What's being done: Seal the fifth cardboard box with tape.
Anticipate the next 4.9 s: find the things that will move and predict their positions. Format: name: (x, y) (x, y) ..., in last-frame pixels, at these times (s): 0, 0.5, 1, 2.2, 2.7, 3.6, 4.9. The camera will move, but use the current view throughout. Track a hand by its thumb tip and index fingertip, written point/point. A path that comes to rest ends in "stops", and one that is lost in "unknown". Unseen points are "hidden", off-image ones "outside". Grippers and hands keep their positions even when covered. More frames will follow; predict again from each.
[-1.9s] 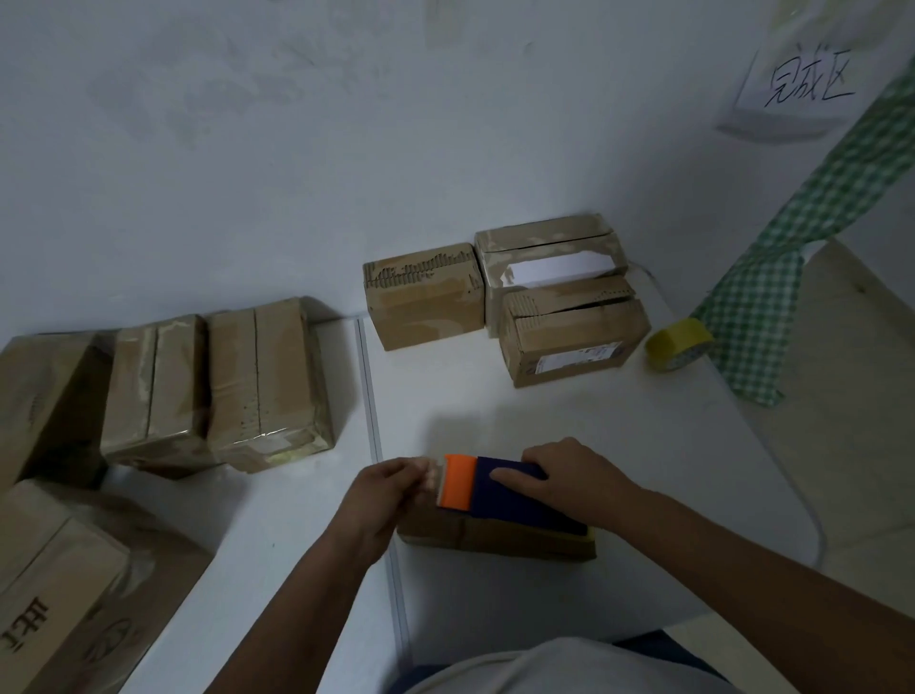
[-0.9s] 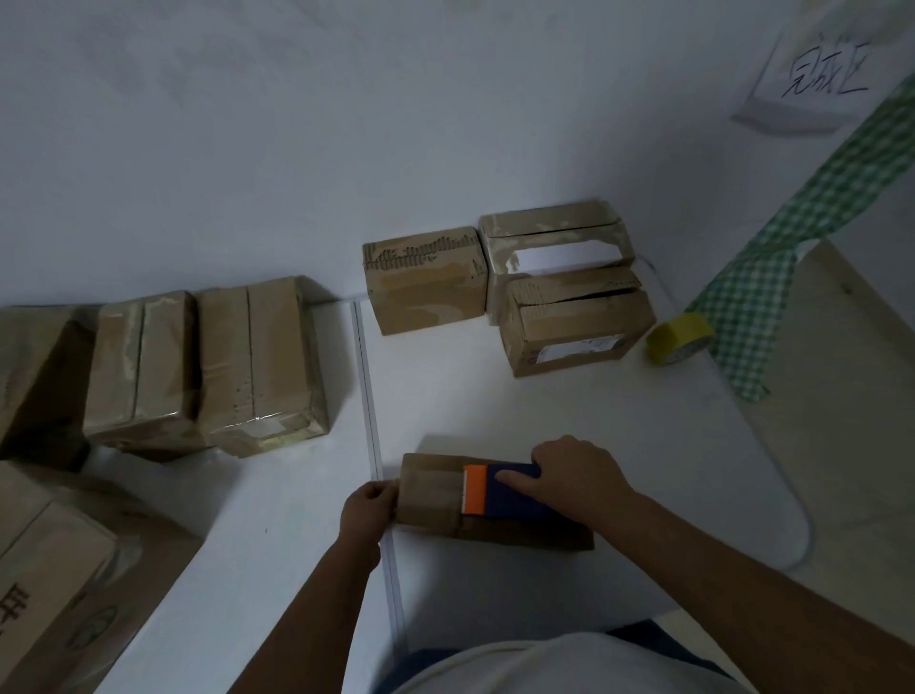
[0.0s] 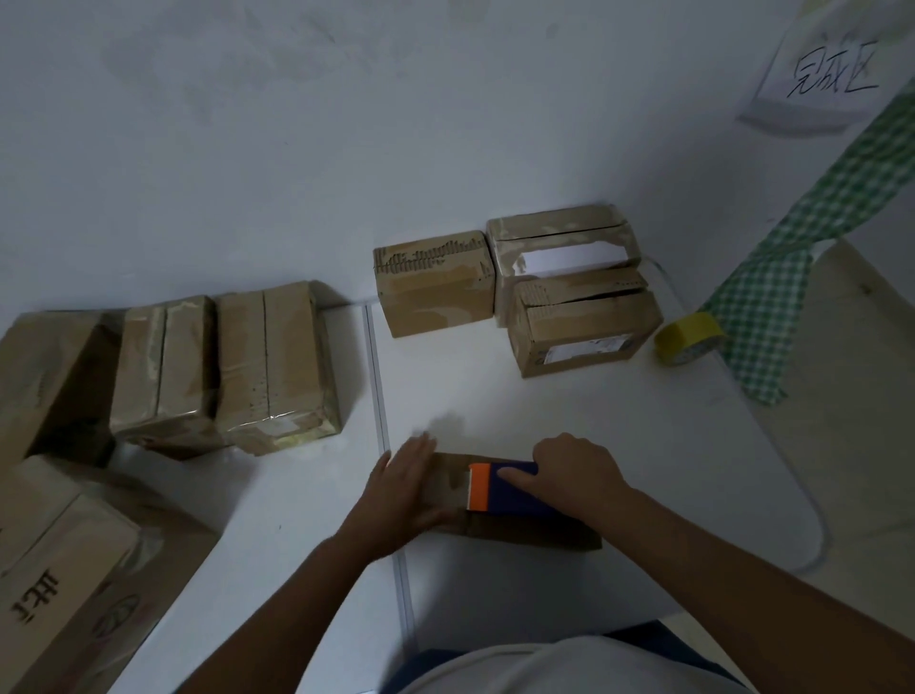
long narrow cardboard box: (493, 515) (496, 498) (464, 491) (421, 485) (424, 484) (445, 442) (466, 437)
orange and blue tape dispenser: (520, 488) (563, 491) (584, 500) (594, 519) (587, 522) (598, 446) (588, 452)
left hand: (454, 505)/(431, 435) (452, 520)/(458, 445) (408, 515)/(417, 440) (448, 478)/(433, 431) (513, 498)/(487, 448) (516, 520)/(516, 462) (454, 527)/(470, 478)
right hand: (498, 468)/(544, 475) (540, 473)/(593, 480) (564, 480)/(613, 495) (575, 496)/(619, 515) (573, 504)/(608, 515) (587, 465)/(599, 454) (577, 485)/(588, 460)

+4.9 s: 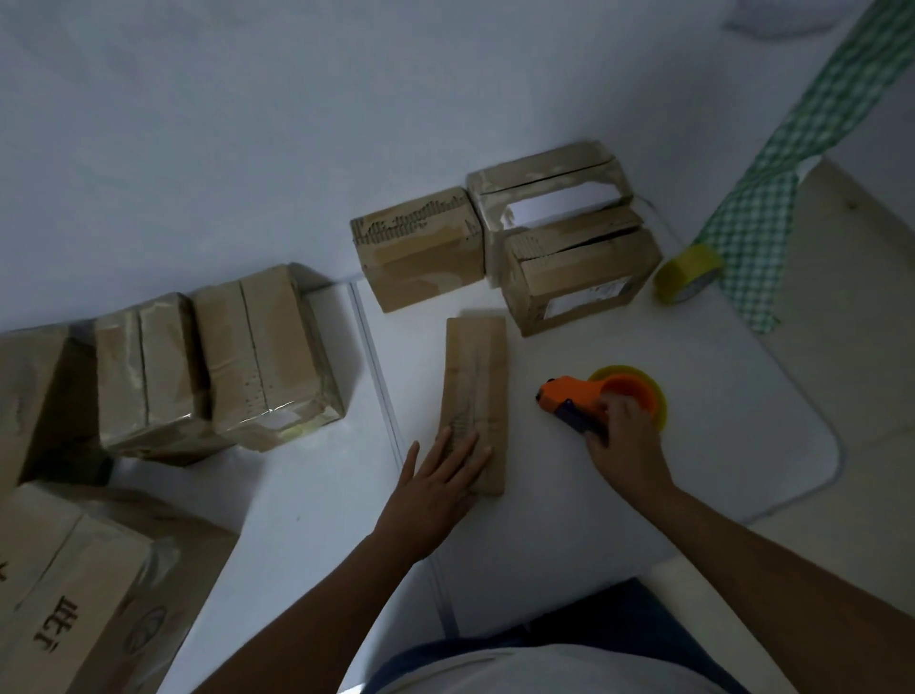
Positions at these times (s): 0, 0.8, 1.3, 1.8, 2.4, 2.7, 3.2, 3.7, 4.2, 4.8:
long narrow cardboard box: (475, 403) (487, 377) (489, 378) (489, 378) (489, 378) (489, 378) (489, 378) (473, 377) stops
orange and blue tape dispenser: (600, 402) (601, 409) (614, 412) (607, 426) (581, 438) (604, 445) (600, 440) (569, 454) stops
left hand: (474, 494)/(484, 444) (512, 426)/(497, 386) (543, 381)/(551, 401) (534, 403)/(537, 411) (461, 424)/(470, 428) (429, 464)/(436, 473) (434, 465)/(436, 472) (440, 448)/(414, 458) (414, 446)/(416, 454) (491, 440)/(501, 400)
right hand: (592, 436)/(601, 410) (620, 406)/(613, 406) (626, 395)/(627, 406) (595, 403)/(609, 412) (559, 429)/(588, 430) (575, 434)/(610, 430) (571, 423)/(611, 424) (544, 438)/(591, 444) stops

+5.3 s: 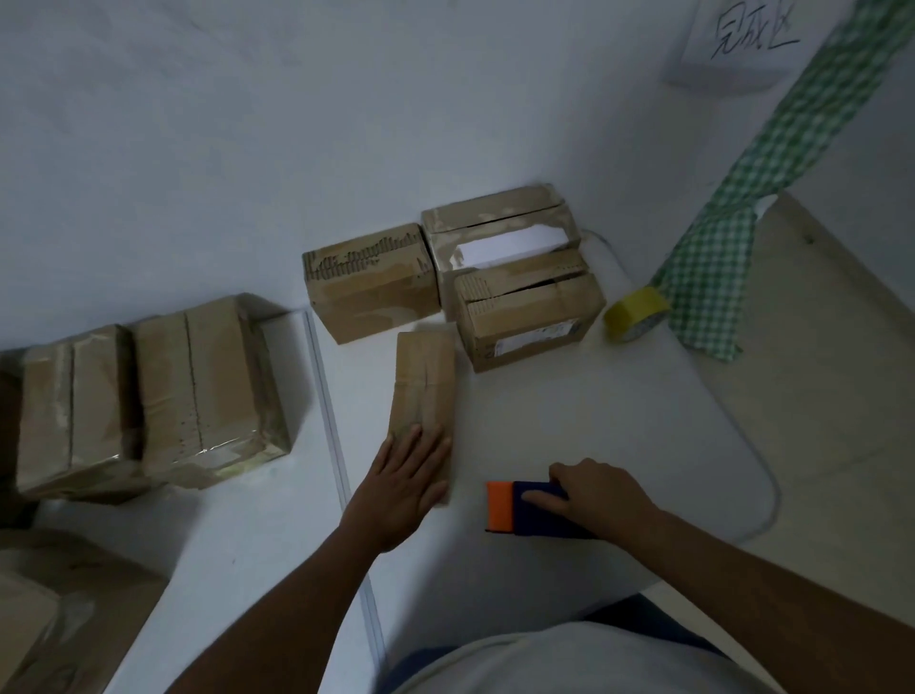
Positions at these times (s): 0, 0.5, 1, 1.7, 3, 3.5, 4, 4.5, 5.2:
long narrow cardboard box: (423, 412) (407, 417) (399, 418) stops
orange and blue tape dispenser: (540, 509) (535, 494) (523, 494) (555, 430) stops
left hand: (440, 482)/(441, 438) (447, 491)/(455, 462) (442, 484)/(453, 477) (442, 482)/(451, 476) (439, 508)/(427, 454) (440, 511)/(427, 454) (422, 531)/(427, 458) stops
right hand: (523, 492)/(561, 489) (521, 481)/(550, 470) (501, 479)/(536, 472) (553, 446)/(562, 428) (477, 483)/(471, 489) (481, 486)/(473, 489) (460, 473)/(455, 477) (468, 463)/(464, 446) (442, 521)/(451, 470)

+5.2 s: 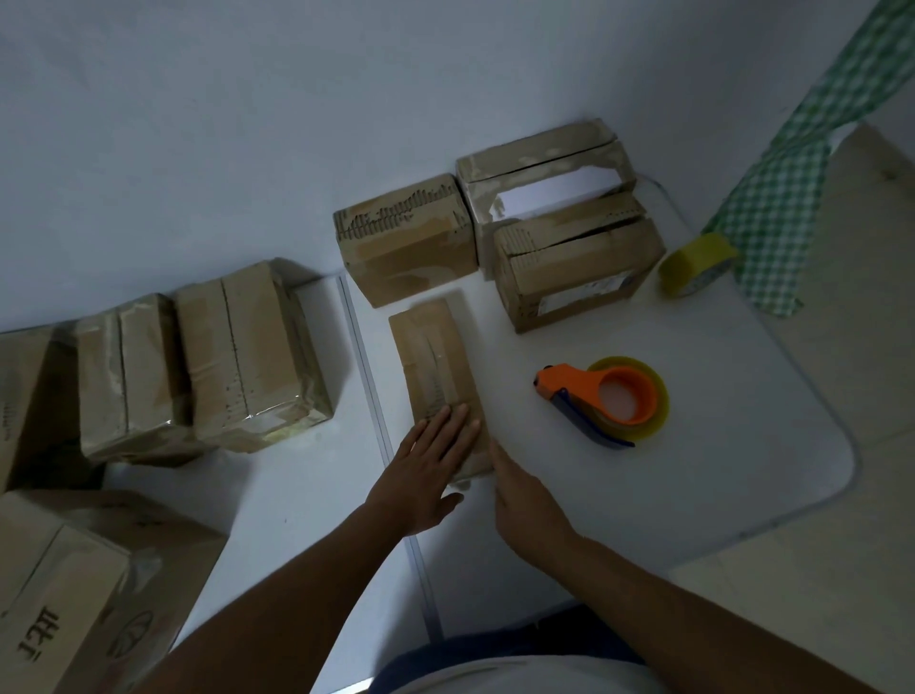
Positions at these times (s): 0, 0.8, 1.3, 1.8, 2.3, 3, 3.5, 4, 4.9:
long narrow cardboard box: (440, 388) (438, 394) (444, 404) (445, 402) (448, 402) (447, 404) (448, 405) (451, 404) (418, 438)
left hand: (470, 493)/(474, 420) (383, 488)/(401, 495) (402, 498)/(410, 495) (422, 478)/(429, 476) (413, 463)/(415, 446) (443, 503)/(426, 470) (446, 501)/(429, 466) (453, 431)/(415, 392) (440, 487)/(423, 434)
right hand: (489, 485)/(497, 433) (451, 476)/(433, 428) (453, 494)/(444, 444) (478, 497)/(441, 443) (492, 500)/(440, 443) (474, 504)/(440, 445) (459, 511)/(445, 453) (485, 465)/(489, 406) (485, 426)/(485, 375)

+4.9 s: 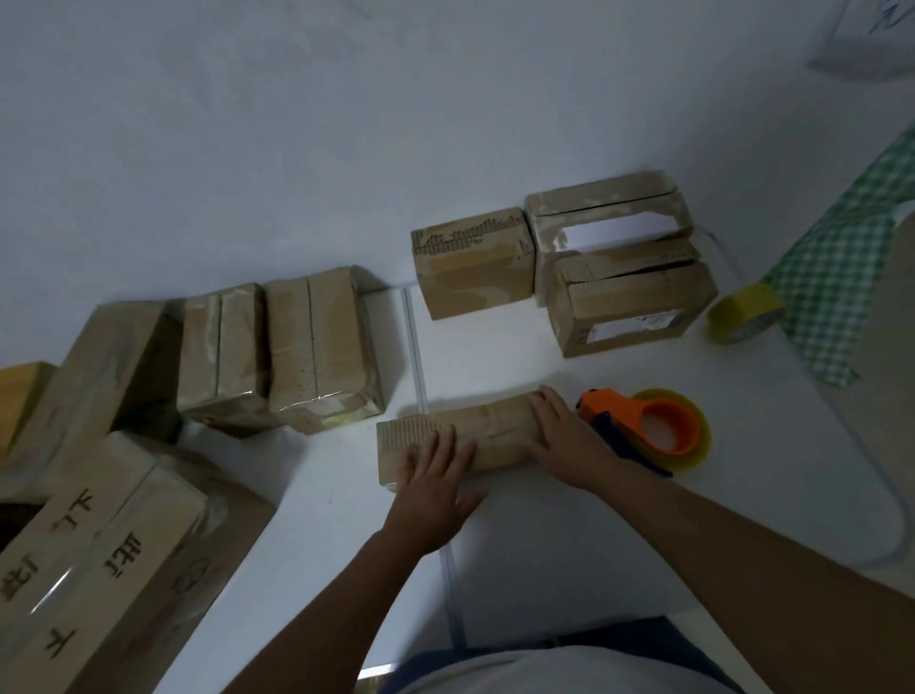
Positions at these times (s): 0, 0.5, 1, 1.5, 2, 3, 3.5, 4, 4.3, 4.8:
long narrow cardboard box: (465, 438) (480, 416) (478, 420) (504, 400) (504, 400) (504, 400) (504, 400) (501, 401) (503, 396) (506, 393)
orange and blue tape dispenser: (646, 426) (646, 426) (644, 423) (642, 445) (638, 468) (633, 472) (617, 462) (602, 464) (580, 476) (585, 483)
left hand: (481, 487)/(469, 435) (526, 480)/(511, 419) (513, 506)/(501, 438) (549, 468)/(534, 409) (579, 423)/(580, 444) (453, 456)/(459, 460) (454, 477)/(453, 479) (481, 471)/(454, 478) (469, 461)/(435, 462) (430, 448)/(406, 441)
right hand: (528, 436)/(532, 389) (585, 466)/(589, 434) (628, 451)/(642, 438) (661, 443)/(663, 450) (634, 458)/(653, 464) (612, 454)/(652, 459) (590, 448)/(633, 447) (574, 450)/(620, 451) (558, 458)/(599, 464) (564, 467)/(609, 474)

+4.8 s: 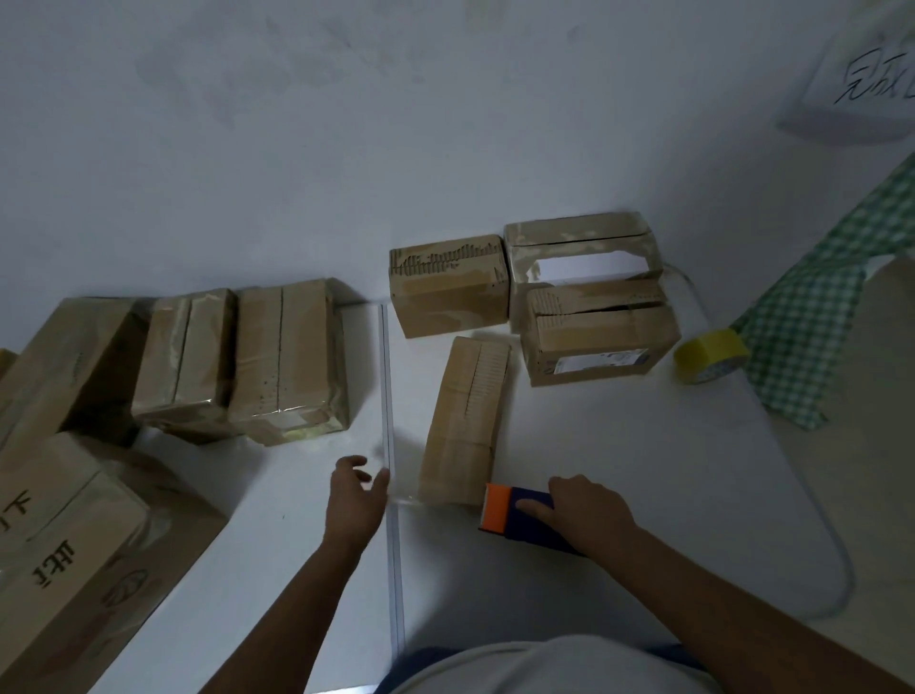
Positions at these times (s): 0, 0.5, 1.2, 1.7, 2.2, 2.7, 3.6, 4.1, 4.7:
orange and blue tape dispenser: (536, 518) (542, 521) (581, 525) (576, 512) (603, 466) (599, 457) stops
left hand: (387, 470)/(365, 461) (481, 483)/(486, 440) (482, 484)/(491, 447) (494, 489)/(503, 482) (493, 485)/(501, 478) (492, 497)/(498, 482) (485, 511)/(478, 456) (488, 521)/(476, 462) (473, 525)/(476, 464)
right hand: (517, 500)/(560, 511) (524, 503)/(568, 514) (564, 508)/(606, 515) (560, 501)/(588, 489) (602, 454)/(628, 463) (521, 504)/(527, 492) (518, 496)/(514, 501) (522, 493)/(514, 496) (517, 484)/(504, 482)

